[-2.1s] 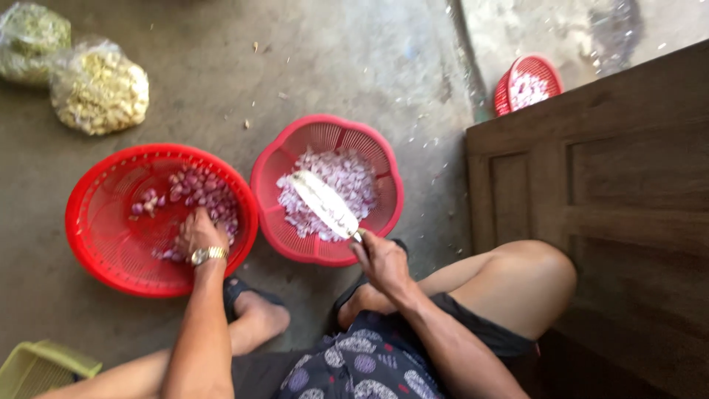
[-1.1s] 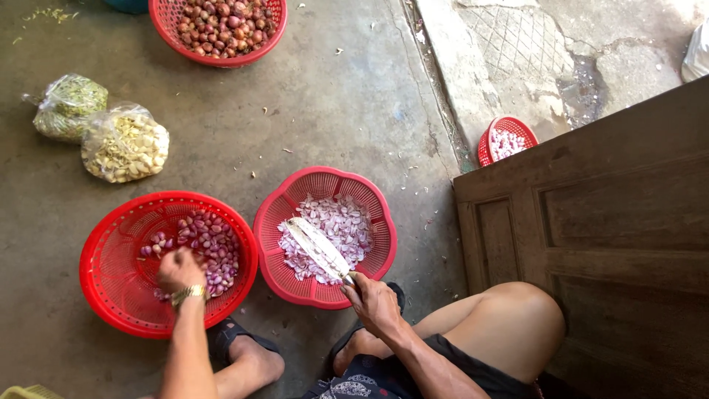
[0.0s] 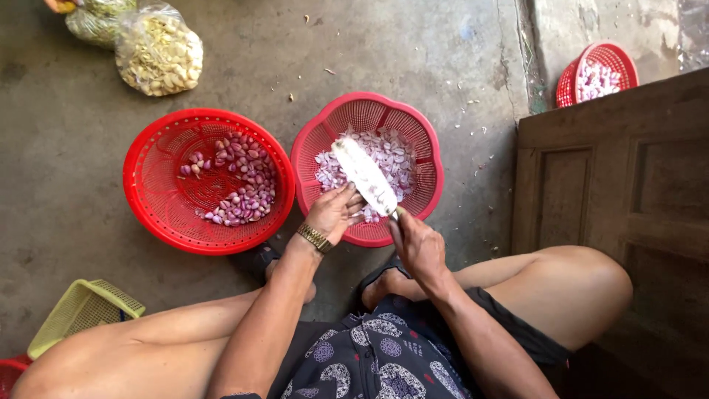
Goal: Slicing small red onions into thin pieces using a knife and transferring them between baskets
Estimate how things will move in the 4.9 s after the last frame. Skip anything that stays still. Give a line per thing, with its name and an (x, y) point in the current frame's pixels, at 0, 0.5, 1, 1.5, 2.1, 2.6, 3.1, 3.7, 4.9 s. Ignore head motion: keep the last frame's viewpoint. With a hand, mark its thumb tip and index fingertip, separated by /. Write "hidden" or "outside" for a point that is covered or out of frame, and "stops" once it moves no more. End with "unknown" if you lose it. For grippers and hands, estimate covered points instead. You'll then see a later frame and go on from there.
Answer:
slicing knife with wooden handle: (370, 182) (372, 184) (366, 189) (370, 182) (366, 189) (372, 181) (369, 187) (360, 193) (363, 197)
left hand: (356, 180)/(360, 187) (361, 182)/(362, 189) (349, 179)/(352, 188) (256, 188)/(259, 177) (250, 181)/(244, 184) (315, 162)/(320, 170) (348, 174)/(351, 184) (344, 180)/(349, 186) (343, 171)/(346, 173)
right hand: (389, 225)/(394, 212) (387, 225)/(397, 220) (384, 230)/(394, 224) (387, 223)/(394, 216) (384, 227)/(391, 221) (389, 224)/(395, 214) (385, 227)/(392, 216) (381, 234)/(390, 226) (382, 238)/(392, 235)

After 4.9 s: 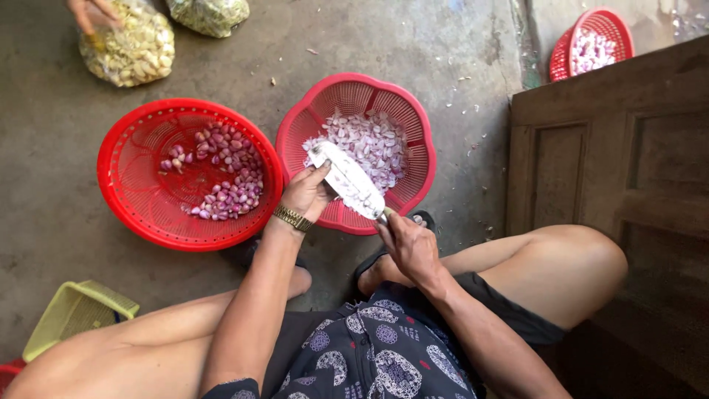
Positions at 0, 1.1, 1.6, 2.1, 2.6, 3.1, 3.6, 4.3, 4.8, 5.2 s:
slicing knife with wooden handle: (356, 185) (361, 178) (364, 170) (362, 175) (355, 179) (350, 185) (362, 169) (361, 167) (353, 179) (363, 167)
left hand: (333, 159)/(337, 161) (338, 154)/(346, 175) (230, 185)/(227, 184) (224, 191)/(216, 186) (285, 159)/(283, 154) (326, 166)/(329, 173) (351, 168)/(355, 180) (353, 174)/(354, 180) (332, 164)/(335, 178) (332, 179)/(331, 172)
right hand: (377, 226)/(387, 223) (380, 219)/(391, 216) (381, 211)/(392, 212) (381, 215)/(389, 214) (375, 217)/(382, 212) (374, 222)/(380, 210) (381, 210)/(386, 197) (381, 211)/(387, 200) (376, 219)/(384, 211) (382, 208)/(392, 203)

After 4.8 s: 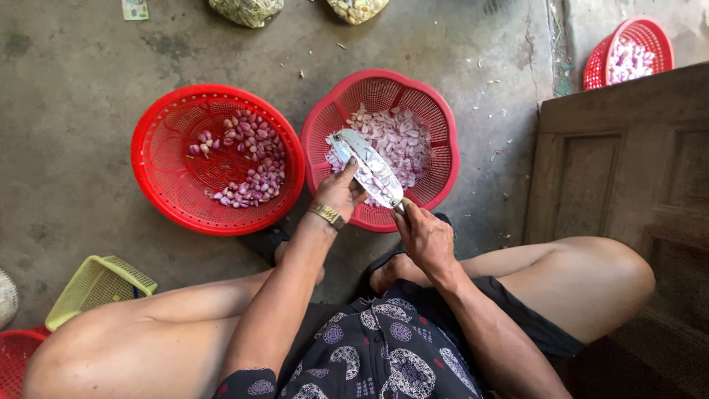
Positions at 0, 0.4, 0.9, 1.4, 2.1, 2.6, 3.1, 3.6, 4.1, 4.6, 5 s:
slicing knife with wooden handle: (373, 174) (384, 163) (379, 169) (378, 170) (371, 172) (370, 178) (367, 187) (377, 169) (378, 165) (371, 174) (387, 162)
small peeled red onion: hidden hidden hidden (243, 181) (265, 145) hidden hidden hidden hidden hidden hidden
left hand: (354, 158)/(355, 172) (352, 173)/(352, 166) (255, 185)/(250, 179) (251, 179)/(247, 173) (272, 144)/(268, 150) (310, 150)/(333, 160) (327, 150)/(338, 163) (357, 162)/(358, 174) (365, 162)/(367, 172) (352, 159)/(354, 169) (343, 167)/(348, 161)
right hand: (394, 216)/(402, 209) (400, 205)/(410, 202) (398, 209)/(404, 200) (396, 210)/(401, 199) (391, 211)/(398, 202) (394, 218)/(402, 203) (386, 225)/(392, 210) (393, 210)/(399, 196) (396, 209)/(403, 202) (391, 215)/(402, 211) (402, 205)/(410, 196)

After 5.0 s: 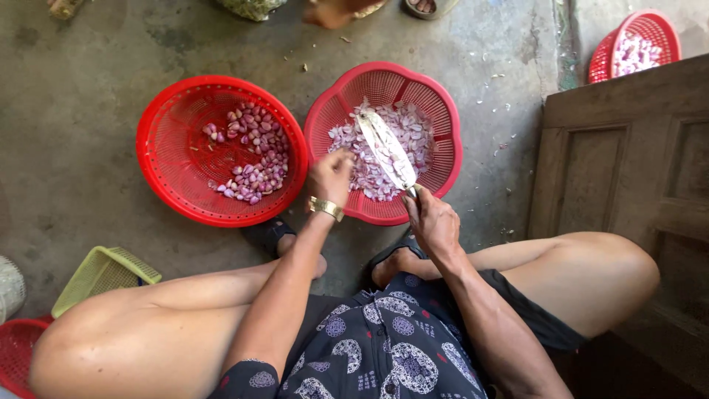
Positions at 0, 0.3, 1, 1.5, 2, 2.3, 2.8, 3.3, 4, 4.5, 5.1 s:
slicing knife with wooden handle: (391, 155) (387, 157) (380, 167) (381, 164) (379, 161) (375, 165) (381, 159) (371, 175) (376, 168) (374, 173) (382, 163)
left hand: (348, 161)/(352, 154) (255, 158)/(247, 152) (245, 152)/(243, 159) (336, 148)/(337, 152) (364, 157)/(367, 165) (351, 149)/(358, 161) (367, 152)/(373, 169) (345, 152)/(344, 164) (359, 143)/(361, 160) (355, 150)/(355, 157) (373, 154)/(373, 161)
right hand: (405, 199)/(414, 190) (404, 199)/(411, 191) (399, 204)/(404, 194) (401, 205)/(406, 196) (394, 203)/(406, 202) (393, 207)/(401, 201) (398, 202)/(403, 190) (392, 215)/(401, 210) (395, 208)/(406, 206) (394, 214)/(403, 208) (402, 205)/(411, 201)

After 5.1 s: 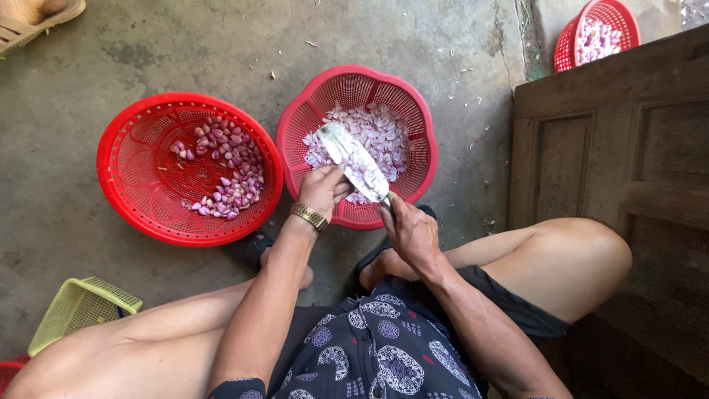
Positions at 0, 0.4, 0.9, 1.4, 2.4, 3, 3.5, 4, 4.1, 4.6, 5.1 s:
left hand: (347, 160)/(348, 168) (312, 147)/(323, 153) (350, 161)/(351, 172) (345, 152)/(350, 170) (254, 190)/(244, 187) (248, 191)/(247, 186) (239, 186)/(236, 183) stops
right hand: (381, 210)/(390, 204) (381, 213)/(390, 209) (383, 203)/(393, 198) (379, 210)/(386, 200) outside outside outside outside outside outside outside

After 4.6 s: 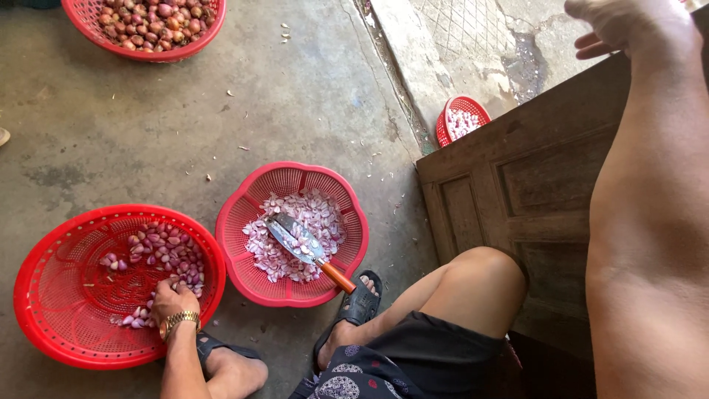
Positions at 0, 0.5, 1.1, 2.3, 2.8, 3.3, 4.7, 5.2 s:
slicing knife with wooden handle: (307, 248) (307, 248) (303, 247) (293, 261) (292, 263) (294, 247) stops
left hand: (179, 285)/(178, 281) (176, 288)/(176, 284) (165, 253)/(169, 250) (239, 239)/(259, 241) (255, 242)/(257, 264) (274, 246)/(280, 248) (281, 250)/(287, 248) (279, 247)/(286, 246)
right hand: (564, 3)/(576, 6) (559, 9)/(592, 3) (324, 284)/(335, 262) (326, 295)/(333, 283) (323, 294)/(325, 281) (323, 283)/(328, 271) stops

